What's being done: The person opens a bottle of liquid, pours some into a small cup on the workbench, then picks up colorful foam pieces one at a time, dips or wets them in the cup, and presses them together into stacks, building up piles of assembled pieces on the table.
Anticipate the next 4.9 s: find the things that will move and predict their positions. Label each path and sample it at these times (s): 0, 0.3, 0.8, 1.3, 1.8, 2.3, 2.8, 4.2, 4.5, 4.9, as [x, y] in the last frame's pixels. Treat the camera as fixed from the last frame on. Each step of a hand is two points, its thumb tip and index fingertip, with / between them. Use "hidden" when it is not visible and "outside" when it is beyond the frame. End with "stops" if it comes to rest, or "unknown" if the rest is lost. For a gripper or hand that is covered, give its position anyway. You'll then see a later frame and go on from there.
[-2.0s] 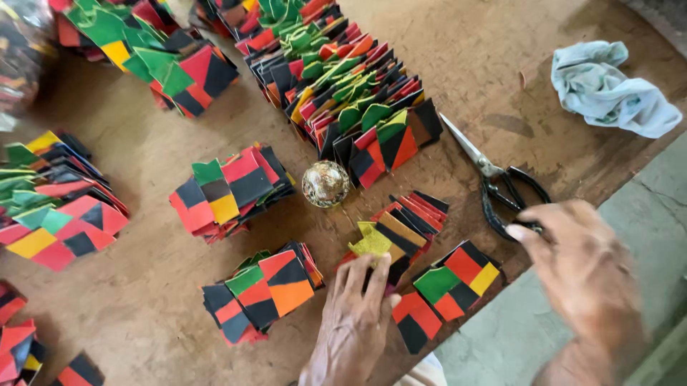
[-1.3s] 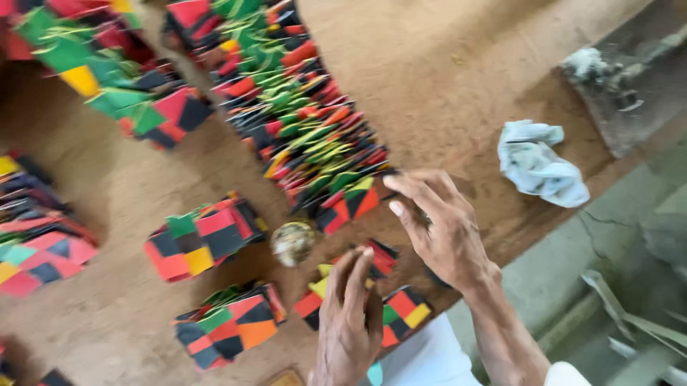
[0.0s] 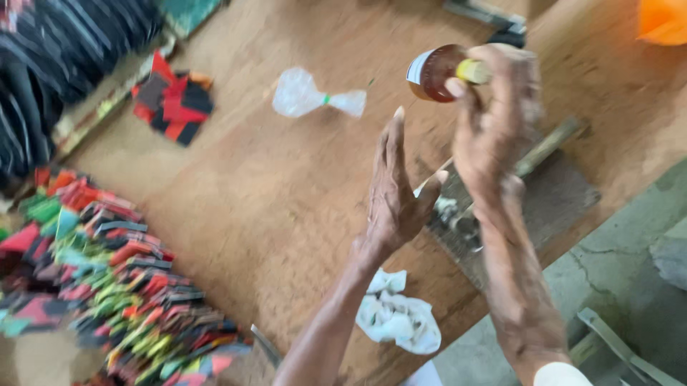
glass bottle of amber liquid: [440, 73] [347, 235] outside outside outside outside outside outside outside outside
bottle cork: [479, 72] [355, 222] outside outside outside outside outside outside outside outside
left hand: [443, 175]/[396, 112] [391, 250]/[339, 186] outside outside outside outside outside outside outside outside
right hand: [447, 75]/[472, 56] [333, 235]/[365, 191] outside outside outside outside outside outside outside outside

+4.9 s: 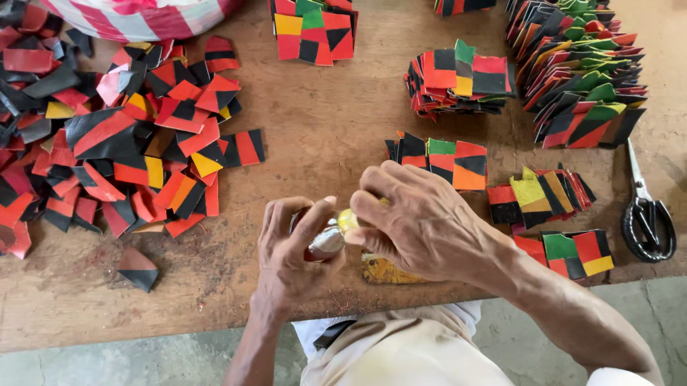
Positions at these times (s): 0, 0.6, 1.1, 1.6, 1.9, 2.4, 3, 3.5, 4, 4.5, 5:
glass bottle of amber liquid: [320, 236] [323, 221] [289, 209] [299, 199] [302, 194] [301, 193] [299, 192] [297, 194] [295, 196] [293, 200] [274, 206]
bottle cork: [350, 220] [411, 183] [523, 135] [432, 199] [416, 214] [408, 217] [408, 215] [403, 218] [396, 219] [411, 209] [433, 207]
left hand: [335, 243]/[331, 198] [331, 229]/[338, 188] [317, 224]/[348, 187] [328, 221]/[364, 189] [337, 220]/[367, 188] [335, 219]/[365, 186] [335, 219]/[367, 186] [332, 218]/[365, 185] [331, 219]/[366, 186] [330, 223]/[380, 177] [318, 223]/[364, 169]
right hand: [352, 235]/[370, 214] [419, 172]/[435, 154] [526, 142]/[551, 124] [442, 210]/[444, 190] [425, 226]/[427, 209] [417, 231]/[418, 212] [416, 228]/[418, 211] [409, 232]/[413, 216] [399, 231]/[405, 216] [407, 223]/[412, 206] [425, 218]/[435, 198]

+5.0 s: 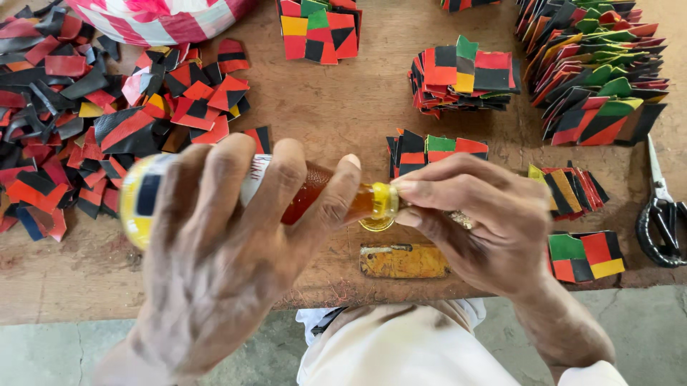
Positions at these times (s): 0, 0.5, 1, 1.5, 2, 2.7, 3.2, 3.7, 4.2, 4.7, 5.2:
glass bottle of amber liquid: [252, 195] [365, 211] [649, 188] [657, 166] stops
bottle cork: [400, 199] [429, 174] outside outside outside stops
patchwork stack with orange and green top: [436, 153] [436, 153] [436, 153] [436, 153] [436, 153] [436, 153] [430, 172] [386, 162] [344, 163] stops
patchwork stack with green tab and yellow square: [463, 76] [463, 76] [463, 76] [463, 76] [463, 76] [463, 76] [463, 76] [463, 76] [463, 76] [468, 82] [441, 89]
left hand: [297, 213]/[335, 162] [391, 225]/[373, 155] [646, 227]/[659, 140] [637, 191]/[630, 137] [579, 256]/[593, 228] [438, 182]/[429, 138] [418, 177]/[390, 136] [375, 173]/[352, 146] [316, 178]/[289, 131] [454, 73]/[421, 34] [422, 93]/[404, 69]
right hand: [402, 210]/[410, 192] [412, 263]/[446, 169] [597, 203]/[673, 169] [637, 177]/[679, 159] [606, 255]/[655, 233] [496, 202]/[525, 164] [455, 175]/[487, 140] [408, 168]/[433, 139] [382, 157]/[402, 133] [493, 84]/[527, 62] [453, 92]/[481, 73]

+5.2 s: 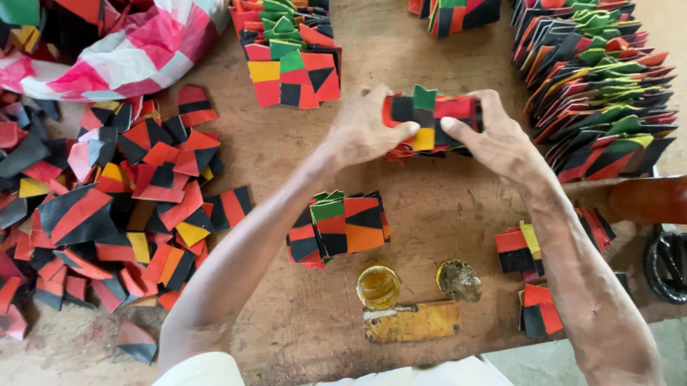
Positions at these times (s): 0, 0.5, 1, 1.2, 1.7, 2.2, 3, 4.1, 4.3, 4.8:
crusty round jar lid: [458, 280] [458, 280] [458, 280] [458, 280] [464, 295] [451, 202] stops
patchwork stack with green tab and yellow square: [432, 122] [321, 146] [317, 150] stops
thin patchwork stack with yellow corner: [550, 307] [550, 307] [550, 307] [550, 307] [550, 307] [550, 307] [579, 307] [428, 317] [424, 307] [437, 314]
small red and black piece: [539, 310] [539, 310] [539, 310] [539, 310] [539, 310] [539, 310] [540, 313] [396, 335] [393, 326] [399, 329]
left hand: [413, 131]/[390, 101] [307, 158]/[282, 121] [298, 150]/[259, 98] [320, 220]/[295, 198] [457, 295]/[476, 265] [528, 314]/[532, 284] [531, 320]/[531, 285] [396, 334]/[386, 306] [391, 326]/[384, 296] [380, 306]/[343, 273]
right hand: [446, 126]/[473, 100] [340, 149]/[369, 119] [376, 130]/[392, 116] [429, 175]/[434, 152] [545, 281]/[550, 238] [607, 308]/[644, 281] [561, 305]/[599, 281] [427, 318]/[445, 291] [422, 305]/[449, 266] [452, 288]/[496, 236]

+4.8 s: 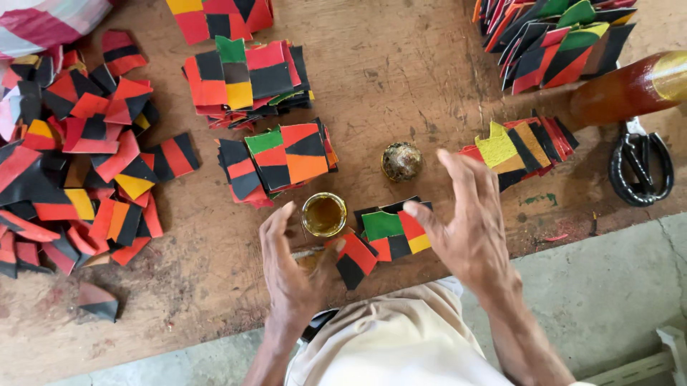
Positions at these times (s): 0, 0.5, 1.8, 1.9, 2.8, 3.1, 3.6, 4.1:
small glass jar: [323, 214] [347, 193] stops
small red and black piece: [353, 258] [353, 258] [346, 245] [346, 244] [352, 249] [351, 247] [350, 247] [331, 246]
left hand: [338, 241]/[293, 210] [349, 217]/[324, 177] [358, 273]/[349, 232] [359, 274]/[346, 231] [354, 261]/[341, 226] [358, 258]/[342, 232] [355, 257]/[343, 236] [333, 256]/[322, 234]
right hand: [405, 212]/[444, 152] [392, 140]/[407, 81] [404, 264]/[383, 196] [406, 263]/[385, 197] [403, 259]/[382, 206] [377, 232]/[351, 196] [387, 219]/[359, 192] [405, 258]/[417, 209]

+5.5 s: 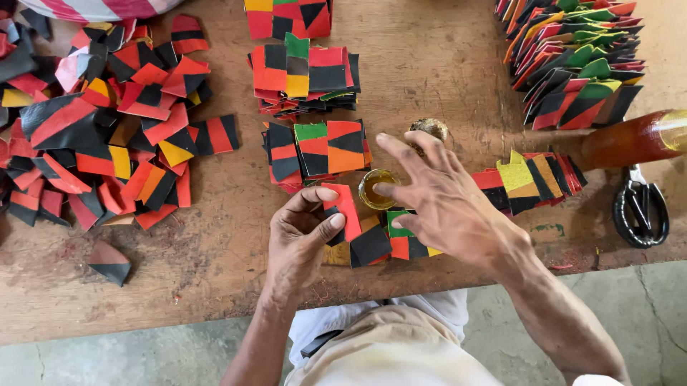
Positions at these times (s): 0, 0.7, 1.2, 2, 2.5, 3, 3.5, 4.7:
small red and black piece: [340, 212] [344, 217] [349, 218] [350, 206] [401, 228] [533, 196] [534, 183] [534, 178]
left hand: [341, 218]/[335, 199] [343, 222]/[337, 201] [347, 225]/[343, 202] [347, 211]/[340, 186] [400, 236]/[391, 209] [510, 215]/[533, 197] [520, 203]/[535, 189] [435, 270]/[451, 251]
right hand: [401, 228]/[381, 191] [391, 222]/[375, 187] [400, 243]/[394, 196] [395, 261]/[376, 237] [459, 287]/[458, 276] [623, 218]/[638, 203] [627, 214]/[640, 199] [401, 200]/[381, 188]

